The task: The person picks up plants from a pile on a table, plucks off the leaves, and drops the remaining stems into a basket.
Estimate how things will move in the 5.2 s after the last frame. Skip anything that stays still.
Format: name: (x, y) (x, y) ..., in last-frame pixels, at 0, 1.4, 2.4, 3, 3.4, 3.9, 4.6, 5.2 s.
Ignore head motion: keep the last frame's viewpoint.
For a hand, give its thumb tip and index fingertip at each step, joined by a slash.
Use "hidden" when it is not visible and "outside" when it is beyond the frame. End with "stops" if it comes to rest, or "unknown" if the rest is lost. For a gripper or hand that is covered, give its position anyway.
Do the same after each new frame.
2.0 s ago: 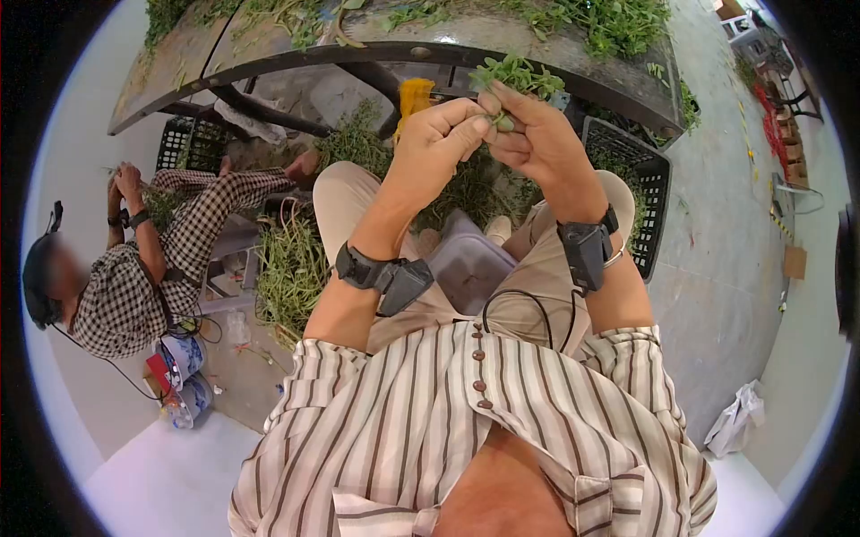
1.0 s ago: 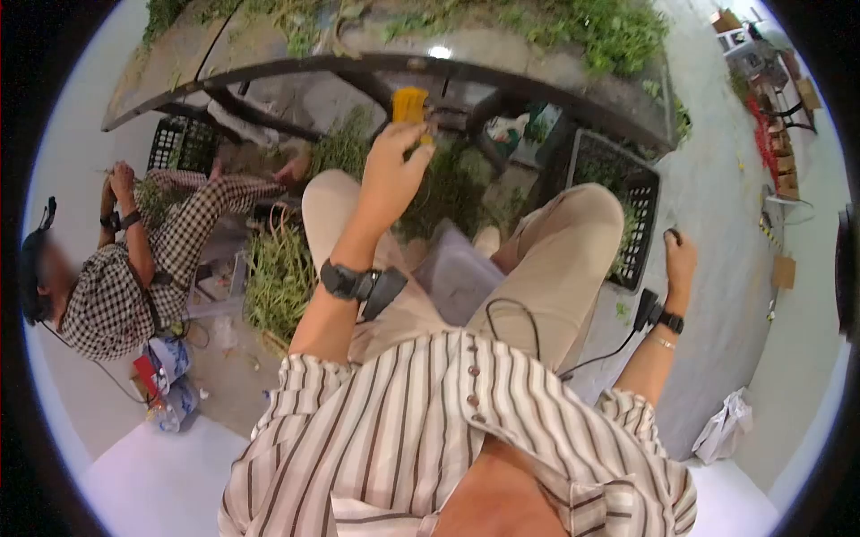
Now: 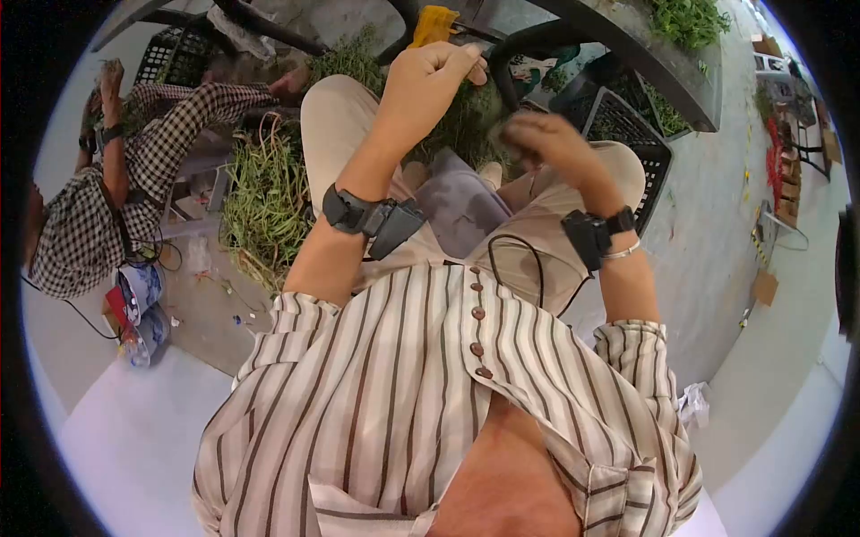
left hand: (474, 52)/(480, 69) (424, 49)/(429, 80) (388, 41)/(398, 65) (368, 33)/(379, 57) (401, 31)/(411, 57) (403, 34)/(416, 60) (428, 38)/(436, 53) (503, 54)/(507, 79)
right hand: (521, 114)/(510, 124) (450, 212)/(445, 216) (399, 144)/(392, 150) (410, 145)/(399, 148) (448, 229)/(448, 231) (645, 93)/(624, 80) (765, 194)/(751, 178) (724, 69)/(698, 57)

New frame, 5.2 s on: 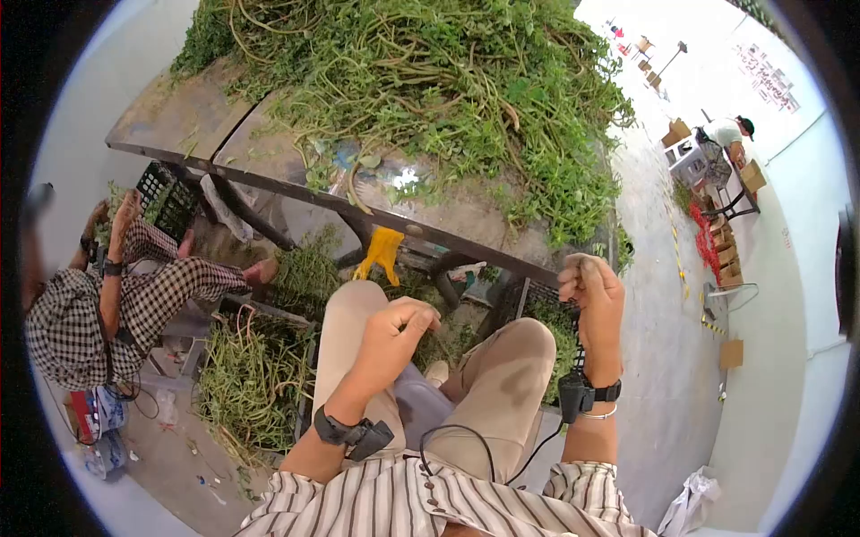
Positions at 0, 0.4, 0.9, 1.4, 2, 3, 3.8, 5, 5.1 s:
bunch of leafy green sprigs: hidden hidden hidden hidden (494, 101) (479, 142) (468, 175) (576, 182) (573, 186)
left hand: (429, 313)/(433, 325) (436, 316)/(441, 324) (420, 312)/(426, 323) (420, 318)/(425, 329) (414, 319)/(417, 328) (398, 110)/(393, 102) (451, 210)/(451, 206) (409, 145)/(418, 125) (404, 150)/(412, 125)
right hand: (587, 262)/(568, 260) (570, 201)/(554, 196) (516, 105)/(505, 103) (456, 79)/(464, 65) (510, 127)/(500, 126) (514, 185)/(511, 176) (475, 185)/(466, 195) (578, 196)/(565, 190) (569, 202)/(555, 194)

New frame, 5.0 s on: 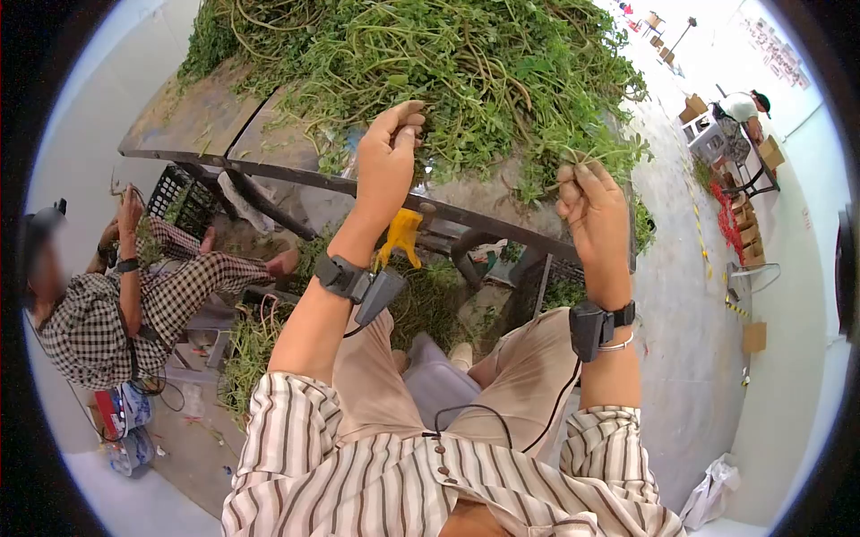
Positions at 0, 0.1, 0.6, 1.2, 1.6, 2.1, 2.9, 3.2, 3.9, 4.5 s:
bunch of leafy green sprigs: (583, 150) (579, 154) (466, 218) (438, 254) (433, 255) (416, 271) (426, 262) (444, 253) (459, 258) (439, 262)
left hand: (412, 126)/(419, 106) (406, 130)/(412, 106) (483, 257)/(479, 235) (436, 258)/(447, 283) (434, 260)/(442, 278) (425, 265)/(437, 276) (449, 262)/(464, 268) (472, 243)/(493, 252) (470, 264)/(472, 268) (453, 263)/(463, 272)
right hand: (586, 164)/(572, 160) (577, 171)/(562, 164) (481, 274)/(478, 253) (469, 300)/(463, 291) (488, 276)/(481, 275) (527, 210)/(531, 189) (577, 161)/(566, 148) (527, 228)/(516, 214) (495, 279)/(497, 266) (475, 273)/(479, 256)

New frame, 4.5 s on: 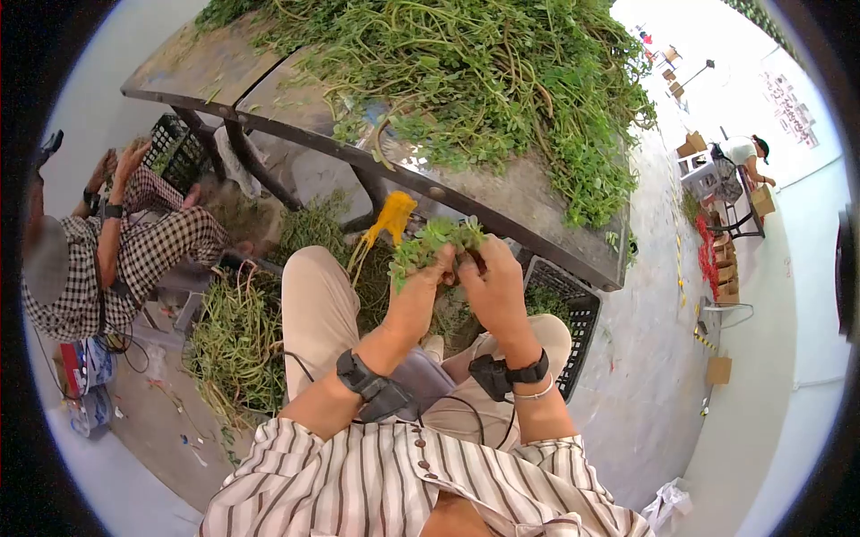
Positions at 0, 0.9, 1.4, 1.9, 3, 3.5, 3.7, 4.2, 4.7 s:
bunch of leafy green sprigs: (434, 247) (435, 244) (417, 249) (401, 249) (438, 199) (494, 180) (491, 179) (466, 147) (467, 148)
left hand: (448, 250)/(456, 261) (446, 250)/(458, 258) (426, 257)/(437, 261) (412, 255)/(423, 259) (463, 206)/(467, 226) (490, 206)/(512, 180) (506, 210)/(519, 183) (474, 148)/(489, 156) (489, 147)/(496, 165)
right hand: (468, 264)/(474, 248) (491, 250)/(488, 240) (531, 138)/(524, 129) (476, 131)/(475, 116) (616, 132)/(608, 134) (553, 170)/(549, 147) (559, 159)/(537, 149) (561, 159)/(547, 146) (523, 166)/(514, 157)

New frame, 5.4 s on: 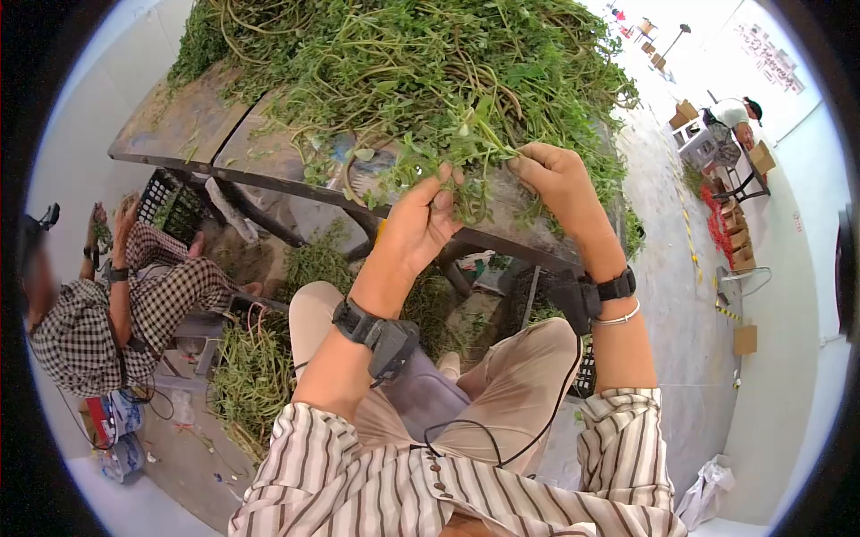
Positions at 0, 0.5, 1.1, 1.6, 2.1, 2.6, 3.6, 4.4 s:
bunch of leafy green sprigs: (427, 164) (408, 168) (456, 172) (431, 169) (431, 180) (455, 192) (423, 193) (428, 195)
left hand: (439, 170)/(455, 168) (426, 167)/(447, 159) (493, 190)/(499, 194) (465, 171)/(477, 173) (464, 184)/(476, 186) (485, 211)/(490, 207) (443, 191)/(458, 197) (454, 200)/(469, 211)
right hand: (519, 163)/(519, 164) (541, 145)/(532, 160) (517, 181)/(523, 179) (499, 203)/(498, 195) (518, 195)/(510, 185) (515, 186)/(507, 170) (513, 239)/(515, 236) (505, 236)/(500, 218)

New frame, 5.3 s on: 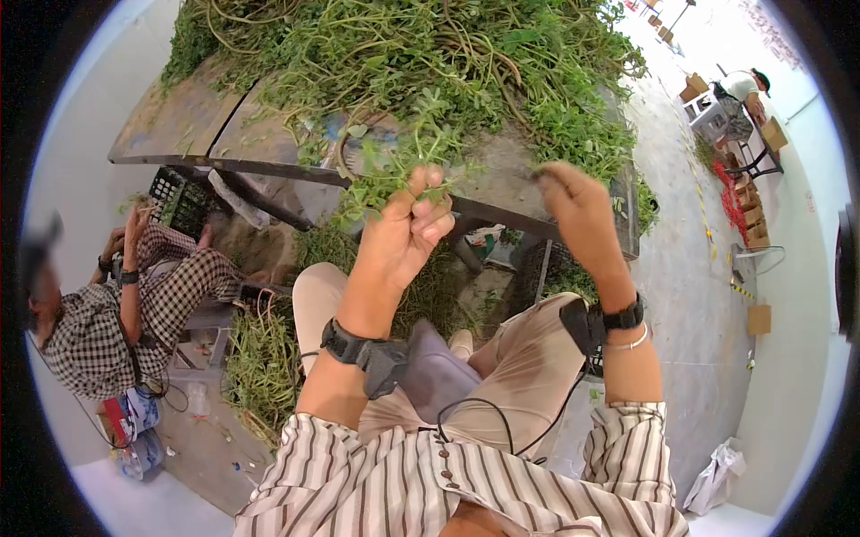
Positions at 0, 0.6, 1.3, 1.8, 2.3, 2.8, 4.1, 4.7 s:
bunch of leafy green sprigs: (407, 164) (457, 216) (531, 182) (677, 279) hidden hidden hidden hidden
branching leafy plant stem: hidden hidden hidden hidden hidden hidden (442, 144) (478, 94)
left hand: (412, 165)/(430, 179) (464, 257)/(471, 235) (438, 241)/(438, 209) (391, 236)/(391, 207) (410, 244)/(408, 217) (381, 245)/(380, 218) (444, 248)/(436, 235) (439, 211)/(448, 199)
right hand: (545, 185)/(541, 177) (435, 253)/(480, 174) (514, 182)/(518, 154) (668, 277)/(678, 264) (646, 280)/(644, 270) (547, 173)/(536, 166) (452, 187)/(439, 187) (548, 184)/(536, 167)

